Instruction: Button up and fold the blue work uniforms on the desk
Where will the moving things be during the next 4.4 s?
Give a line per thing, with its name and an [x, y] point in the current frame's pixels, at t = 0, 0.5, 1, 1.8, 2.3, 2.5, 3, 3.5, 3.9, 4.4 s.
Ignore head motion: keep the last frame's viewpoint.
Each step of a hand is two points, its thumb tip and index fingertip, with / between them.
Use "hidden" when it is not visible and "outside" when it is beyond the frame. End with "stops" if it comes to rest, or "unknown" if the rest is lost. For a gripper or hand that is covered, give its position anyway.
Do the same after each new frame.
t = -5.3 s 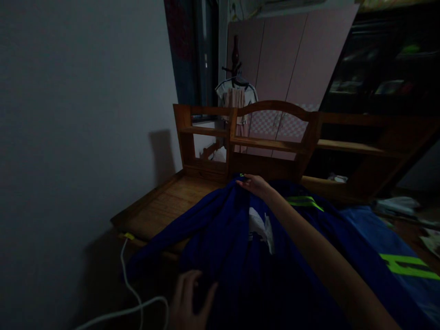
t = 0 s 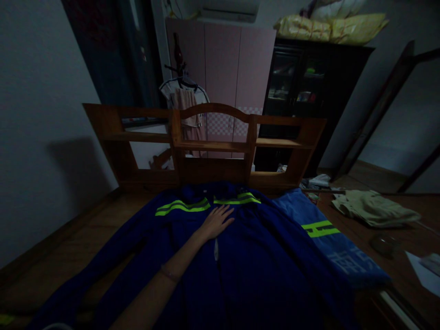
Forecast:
dark blue work jacket with neon stripes: [217, 258] [217, 254] [218, 248] [218, 242] stops
left hand: [233, 221]/[235, 209] [234, 223]/[235, 209] [198, 195]/[201, 192] [210, 211]/[212, 206] [210, 211]/[211, 211] [208, 210]/[211, 210] [205, 211]/[208, 210] [208, 204]/[210, 203] [210, 203]/[212, 202] [213, 202]/[212, 202]

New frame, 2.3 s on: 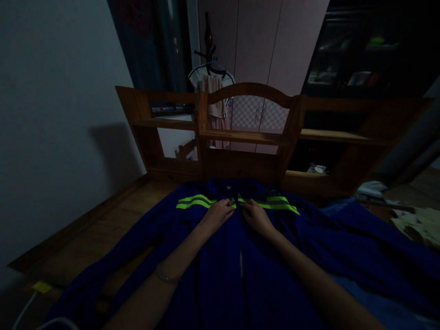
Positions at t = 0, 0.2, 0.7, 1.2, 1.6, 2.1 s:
left hand: [234, 212]/[234, 212] [232, 211]/[234, 211] [228, 210]/[231, 210] [231, 204]/[234, 203] [235, 203]/[238, 202] [239, 203]/[237, 203]

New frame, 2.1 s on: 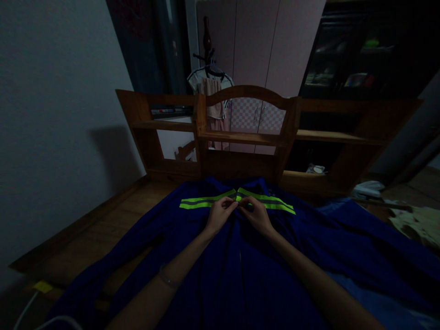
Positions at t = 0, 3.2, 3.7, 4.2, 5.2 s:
right hand: [241, 207]/[241, 205] [242, 205]/[242, 207] [242, 206]/[242, 207] [249, 227]/[246, 228] [245, 242]/[240, 237]

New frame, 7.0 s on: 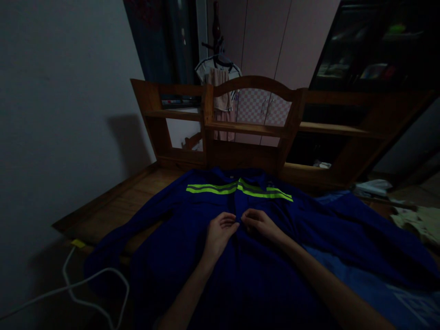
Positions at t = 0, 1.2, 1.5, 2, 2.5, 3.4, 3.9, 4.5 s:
dark blue work jacket with neon stripes: [237, 232] [237, 239] [237, 239] [236, 239] [235, 240] stops
left hand: [239, 224]/[236, 219] [229, 267]/[231, 267] [225, 268]/[234, 262] [226, 272]/[232, 269] [230, 271]/[235, 267] [233, 269]/[230, 268] [236, 273]/[230, 273] [215, 252]/[210, 242]
right hand: [243, 218]/[243, 220] [256, 280]/[245, 270] [259, 277]/[251, 267] [249, 286]/[240, 280] [245, 282]/[235, 277] [242, 275]/[238, 276] [246, 274]/[243, 278] [276, 246]/[278, 240]

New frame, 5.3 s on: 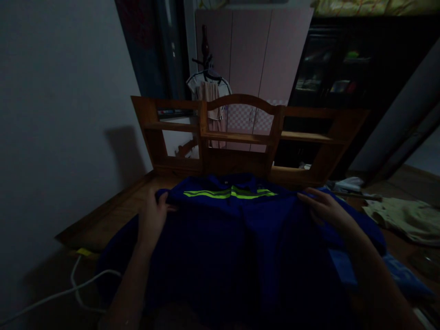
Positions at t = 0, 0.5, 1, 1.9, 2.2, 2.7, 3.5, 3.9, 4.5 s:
left hand: [168, 194]/[165, 192] [219, 215]/[221, 211] [236, 231]/[237, 228] [237, 227]/[241, 227] [240, 225]/[240, 229] [240, 228]/[237, 228] [240, 229]/[237, 225] [233, 258]/[241, 255] [244, 267]/[250, 261]
right hand: [298, 197]/[297, 196] [264, 218]/[259, 212] [250, 235]/[244, 233] [246, 228]/[246, 227] [244, 230]/[245, 229] [245, 227]/[246, 230] [255, 249]/[252, 248] [259, 274]/[252, 261] [261, 275]/[256, 252]

